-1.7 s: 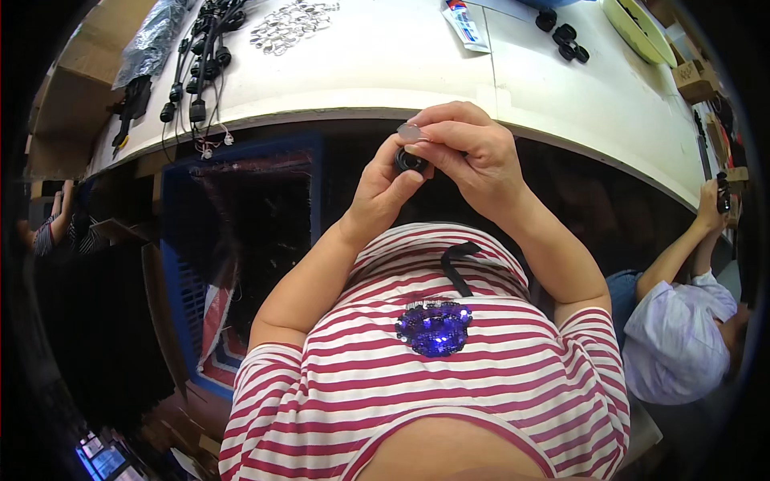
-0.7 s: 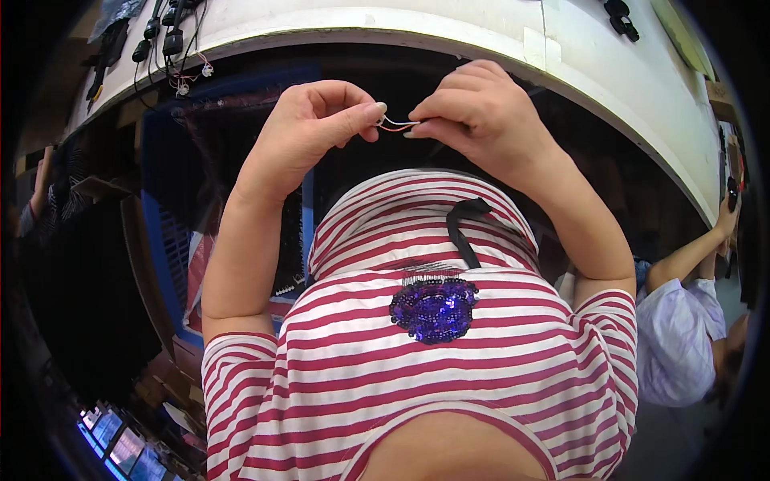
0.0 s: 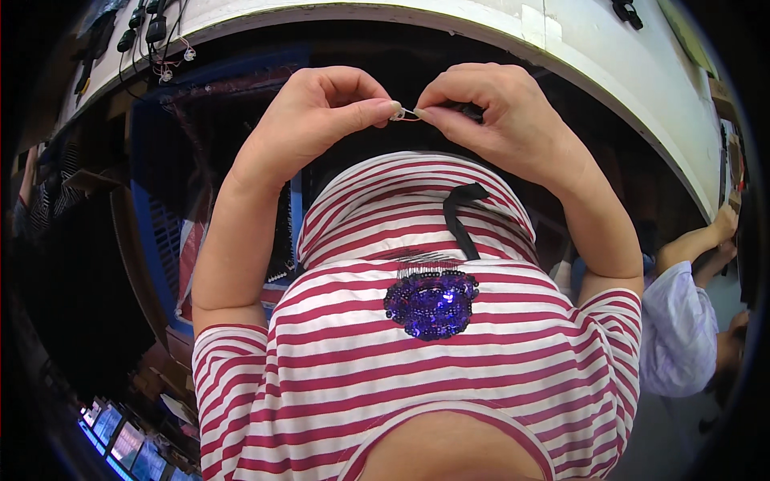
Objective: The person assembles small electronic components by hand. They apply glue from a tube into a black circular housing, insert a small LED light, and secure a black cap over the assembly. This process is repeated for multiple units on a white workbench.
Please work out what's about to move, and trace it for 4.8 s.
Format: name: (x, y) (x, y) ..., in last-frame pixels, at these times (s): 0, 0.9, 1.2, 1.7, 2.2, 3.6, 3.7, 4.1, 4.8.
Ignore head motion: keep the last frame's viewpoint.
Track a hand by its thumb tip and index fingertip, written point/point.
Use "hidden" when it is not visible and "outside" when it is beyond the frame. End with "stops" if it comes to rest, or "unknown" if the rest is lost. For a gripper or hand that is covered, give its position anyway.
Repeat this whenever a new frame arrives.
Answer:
black gooseneck lamp with wired LED: (414, 115) (426, 95) (437, 97) (434, 83) (427, 86) (322, 41) (329, 31) (337, 61) (355, 103)
white glue tube: hidden hidden hidden hidden hidden outside outside (421, 98) (429, 149)
left hand: (391, 110)/(391, 112) (399, 87)/(405, 91) (418, 100)/(418, 99) (411, 77)/(413, 87) (410, 86)/(410, 95) (381, 49)/(367, 46) (390, 40)/(376, 34) (404, 64)/(402, 51) (421, 118)/(416, 96)
right hand: (433, 114)/(432, 106) (440, 93)/(431, 80) (447, 98)/(439, 80) (447, 101)/(449, 88) (438, 98)/(437, 90) outside outside (428, 64)/(429, 62) (409, 109)/(439, 116)

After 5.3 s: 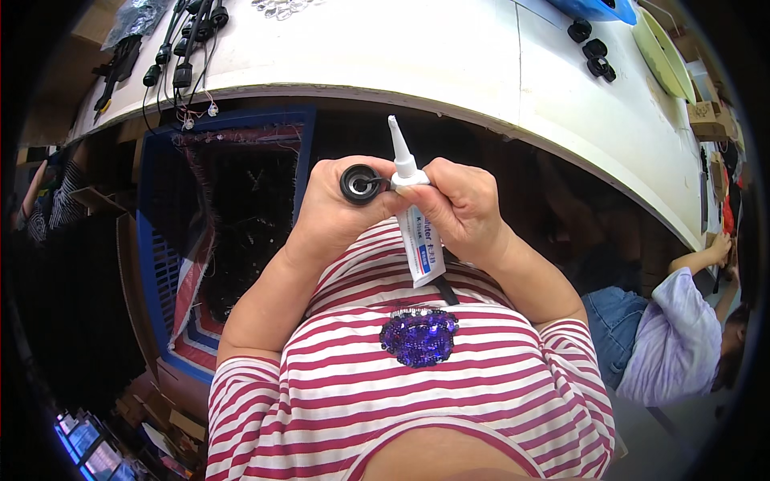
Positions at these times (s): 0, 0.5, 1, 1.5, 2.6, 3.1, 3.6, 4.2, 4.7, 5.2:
black gooseneck lamp with wired LED: (360, 183) (357, 183) (366, 171) (373, 183) (384, 161) (387, 125) (352, 97) (361, 111) (350, 108) (308, 112)
white glue tube: (417, 226) (415, 228) (462, 220) (505, 232) (510, 209) (498, 27) (493, 9) stops
left hand: (410, 199)/(409, 181) (407, 199)/(405, 183) (417, 212)/(420, 167) (405, 205)/(423, 180) (411, 185)/(421, 163) (406, 152)/(415, 120) (377, 120)/(376, 69) (394, 131)/(394, 69) (373, 139)/(362, 74) (301, 145)/(328, 79)
right hand: (403, 191)/(427, 203) (399, 191)/(427, 201) (447, 177)/(451, 191) (455, 171)/(451, 209) (450, 166)/(450, 199) outside/(490, 6) (412, 204)/(403, 171) (381, 207)/(375, 209) (401, 207)/(396, 201) outside

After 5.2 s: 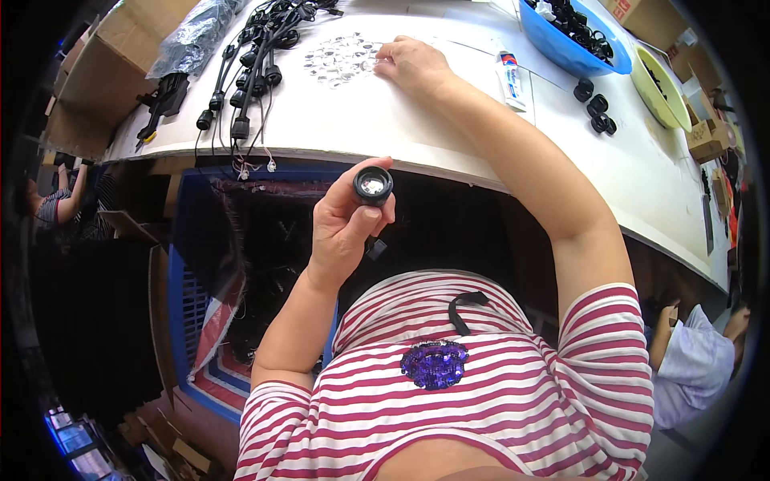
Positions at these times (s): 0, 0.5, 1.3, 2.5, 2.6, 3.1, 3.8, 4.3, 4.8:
black gooseneck lamp with wired LED: (373, 186) (383, 175) (430, 186) (417, 194) (416, 195) (416, 196) (459, 212) (460, 231) (463, 239)
small clear lens: (381, 60) (429, 116) (433, 180) (419, 187) (417, 188) (415, 189) (463, 207) hidden hidden
black ring cap: hidden hidden hidden (570, 131) (571, 140) (573, 146) (565, 159) (479, 231) (484, 241)
left hand: (373, 215)/(385, 158) (380, 198)/(404, 165) (435, 200)/(437, 192) unknown
right hand: (380, 67)/(385, 60) (434, 115)/(439, 101) (450, 189)/(432, 167) (575, 129)/(571, 120) (578, 137)/(571, 124) (572, 148)/(565, 130) (563, 176)/(562, 151) (490, 247)/(481, 213) (491, 255)/(478, 220)

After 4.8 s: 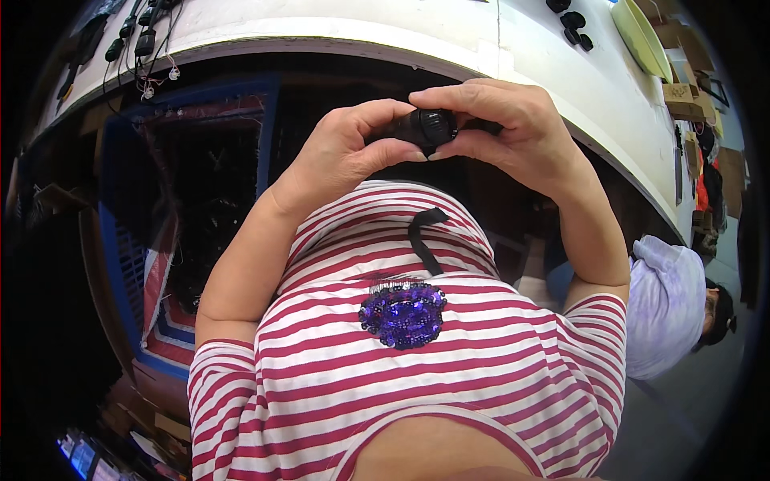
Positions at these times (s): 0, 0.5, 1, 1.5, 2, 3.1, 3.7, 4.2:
black gooseneck lamp with wired LED: (407, 127) (402, 113) (404, 120) (398, 115) (253, 64) (391, 95) (417, 123) (416, 121)
black ring cap: (436, 126) (431, 106) (433, 116) (427, 108) (242, 39) (416, 76) (437, 116) (436, 113)
left hand: (418, 152)/(424, 126) (418, 140)/(417, 111) (419, 146)/(421, 120) (410, 135)/(409, 110) (229, 58)/(288, 42) (415, 118)/(408, 76) (452, 142)/(443, 131) (457, 141)/(443, 136)
right hand: (445, 146)/(426, 97) (435, 145)/(449, 104) (440, 135)/(434, 94) (426, 125)/(434, 96) (391, 142)/(374, 122) (418, 87)/(409, 59) (437, 144)/(435, 95) (444, 140)/(434, 94)

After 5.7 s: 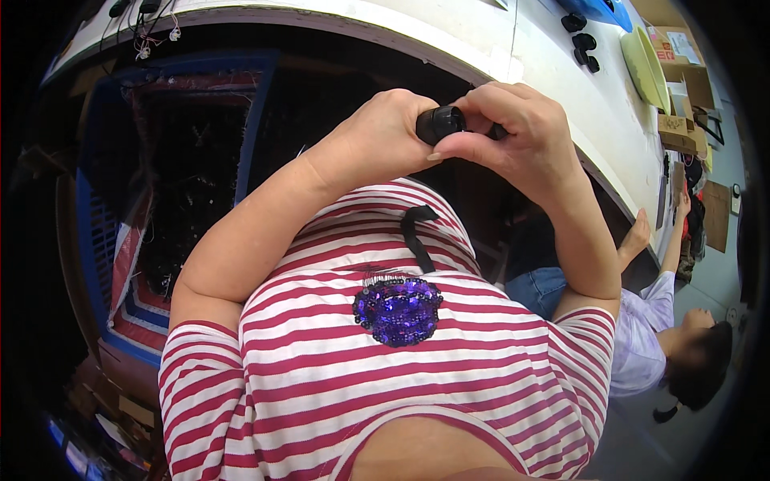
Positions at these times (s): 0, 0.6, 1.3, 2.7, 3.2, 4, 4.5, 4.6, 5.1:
black gooseneck lamp with wired LED: (426, 127) (423, 88) (380, 90) (278, 98) (611, 39) (648, 152) (653, 131) stops
black ring cap: (448, 121) (446, 79) (399, 83) hidden hidden hidden (652, 100) stops
left hand: (457, 155)/(439, 147) (444, 117)/(427, 112) (405, 112)/(380, 108) unknown
right hand: (450, 150)/(462, 112) (441, 112)/(465, 83) (397, 102)/(406, 67) (252, 104)/(245, 143) (572, 147)/(556, 128) (650, 154)/(648, 155) (495, 43)/(491, 30) (428, 16)/(423, 6) outside

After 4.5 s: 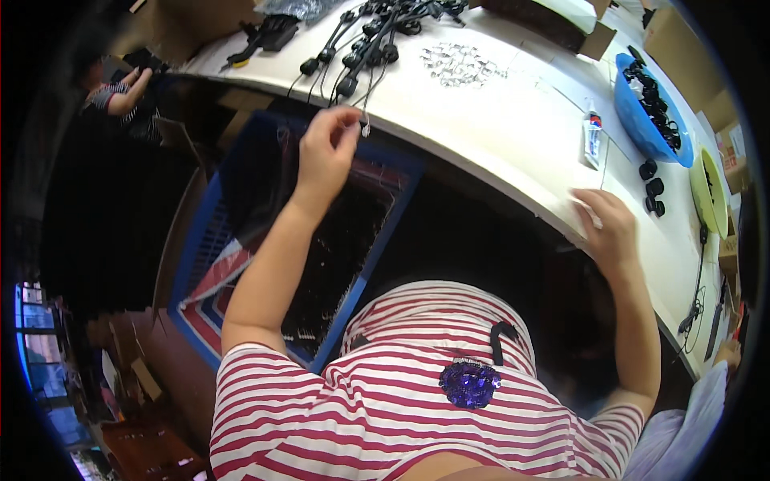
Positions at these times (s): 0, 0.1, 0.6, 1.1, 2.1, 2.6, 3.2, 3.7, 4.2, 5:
black gooseneck lamp with wired LED: (333, 40) (333, 40) (345, 28) (331, 12) (331, 54) outside outside (296, 20) (315, 21) (397, 12)
left hand: (355, 126)/(356, 116) (366, 73)/(362, 63) (341, 24)/(342, 27) (331, 22)/(329, 22) (339, 44)/(325, 52) outside outside (298, 22)/(299, 16) (320, 8)/outside (335, 50)/(327, 57)
right hand: (582, 205)/(581, 193) (542, 181)/(540, 172) (516, 152)/(512, 146) (515, 151)/(512, 148) (517, 150)/(511, 146) (515, 150)/(511, 146) (514, 149)/(510, 144) (501, 145)/(495, 140) (396, 81)/(398, 81) (402, 39)/(402, 48)

